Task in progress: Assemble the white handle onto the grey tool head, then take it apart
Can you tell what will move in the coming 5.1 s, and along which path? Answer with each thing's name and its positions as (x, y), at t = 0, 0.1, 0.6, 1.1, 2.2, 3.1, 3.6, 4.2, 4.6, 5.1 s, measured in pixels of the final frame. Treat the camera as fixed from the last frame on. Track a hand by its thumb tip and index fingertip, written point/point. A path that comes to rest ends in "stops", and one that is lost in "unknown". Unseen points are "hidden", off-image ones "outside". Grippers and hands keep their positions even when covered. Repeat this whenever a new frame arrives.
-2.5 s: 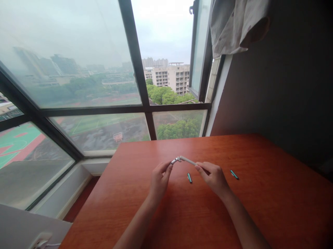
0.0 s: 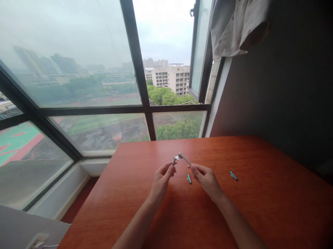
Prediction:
grey metal razor-style tool: (172, 165) (172, 165) (175, 168) (174, 170) (176, 171) (173, 169) (174, 169) (172, 168) (171, 168) (176, 172)

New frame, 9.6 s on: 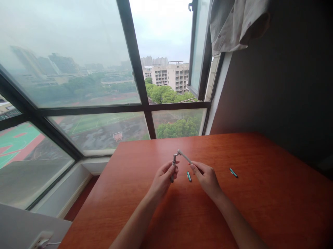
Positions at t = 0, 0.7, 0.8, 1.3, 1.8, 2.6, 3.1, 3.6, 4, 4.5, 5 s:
grey metal razor-style tool: (173, 167) (173, 168) (173, 167) (172, 167) (172, 167) (171, 166) (168, 162) (169, 162) (169, 163) stops
left hand: (175, 165)/(179, 161) (175, 165)/(180, 163) (175, 164)/(179, 162) (174, 164)/(179, 162) (174, 164)/(178, 161) (173, 164)/(177, 161) (170, 164)/(173, 161) (170, 164)/(173, 161) (170, 165)/(173, 161) (170, 167)/(172, 165) (171, 167)/(172, 166)

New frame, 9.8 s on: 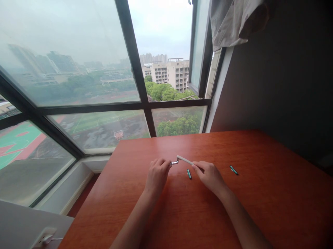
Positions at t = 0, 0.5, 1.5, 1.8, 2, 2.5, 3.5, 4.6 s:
grey metal razor-style tool: (172, 163) (169, 160) (172, 161) (170, 160) (171, 160) (172, 160) (176, 170) (172, 168)
left hand: (171, 166)/(172, 165) (170, 162)/(172, 161) (173, 164)/(175, 166) (172, 162)/(174, 163) (172, 161)/(175, 162) (172, 161)/(176, 161) (178, 165)/(182, 166) (175, 164)/(178, 164)

